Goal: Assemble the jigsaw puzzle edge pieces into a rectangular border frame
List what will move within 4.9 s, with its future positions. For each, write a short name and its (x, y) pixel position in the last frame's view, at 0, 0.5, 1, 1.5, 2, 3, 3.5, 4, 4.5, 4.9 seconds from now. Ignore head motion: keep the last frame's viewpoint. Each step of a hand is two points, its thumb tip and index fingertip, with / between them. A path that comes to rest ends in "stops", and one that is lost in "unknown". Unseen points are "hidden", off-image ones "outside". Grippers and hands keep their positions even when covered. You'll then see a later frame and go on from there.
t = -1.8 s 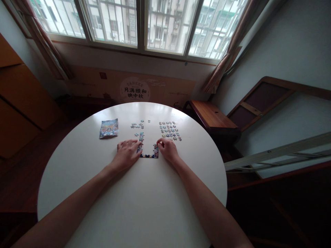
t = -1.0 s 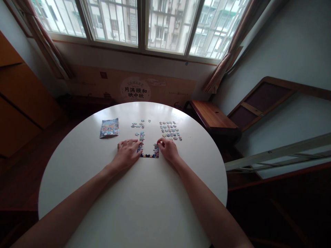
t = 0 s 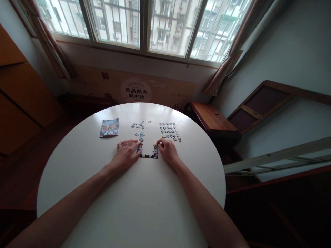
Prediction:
small jigsaw edge piece: (133, 127) (133, 127) (133, 127) (133, 127) (133, 127) (133, 127) (133, 127) (133, 127) (138, 130) (150, 133)
right hand: (160, 145)/(156, 145) (160, 145)/(156, 145) (159, 145)/(156, 145) (159, 145)/(156, 145) (159, 145)/(156, 145) (159, 145)/(156, 145) (156, 134)/(149, 130) (143, 129)/(134, 121) (147, 132)/(137, 128) (155, 135)/(148, 131)

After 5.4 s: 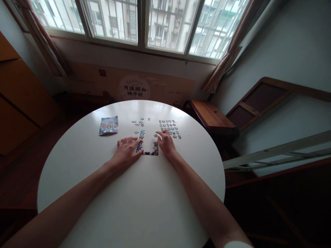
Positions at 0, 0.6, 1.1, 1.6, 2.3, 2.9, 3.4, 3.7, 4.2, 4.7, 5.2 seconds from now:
right hand: (159, 137)/(156, 132) (160, 139)/(157, 137) (159, 140)/(159, 140) (157, 138)/(156, 137) (157, 139)/(155, 138) (162, 141)/(156, 142) (162, 140)/(155, 141) (161, 141)/(154, 142) (163, 140)/(155, 140) stops

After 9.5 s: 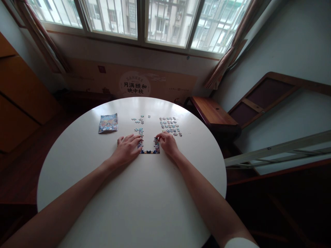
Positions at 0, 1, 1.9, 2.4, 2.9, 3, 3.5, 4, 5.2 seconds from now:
right hand: (161, 138)/(155, 138) (162, 138)/(155, 137) (161, 138)/(155, 139) (161, 138)/(155, 139) (161, 139)/(155, 139) (161, 138)/(155, 139) (160, 138)/(155, 139) (161, 138)/(156, 139) (153, 127)/(146, 123)

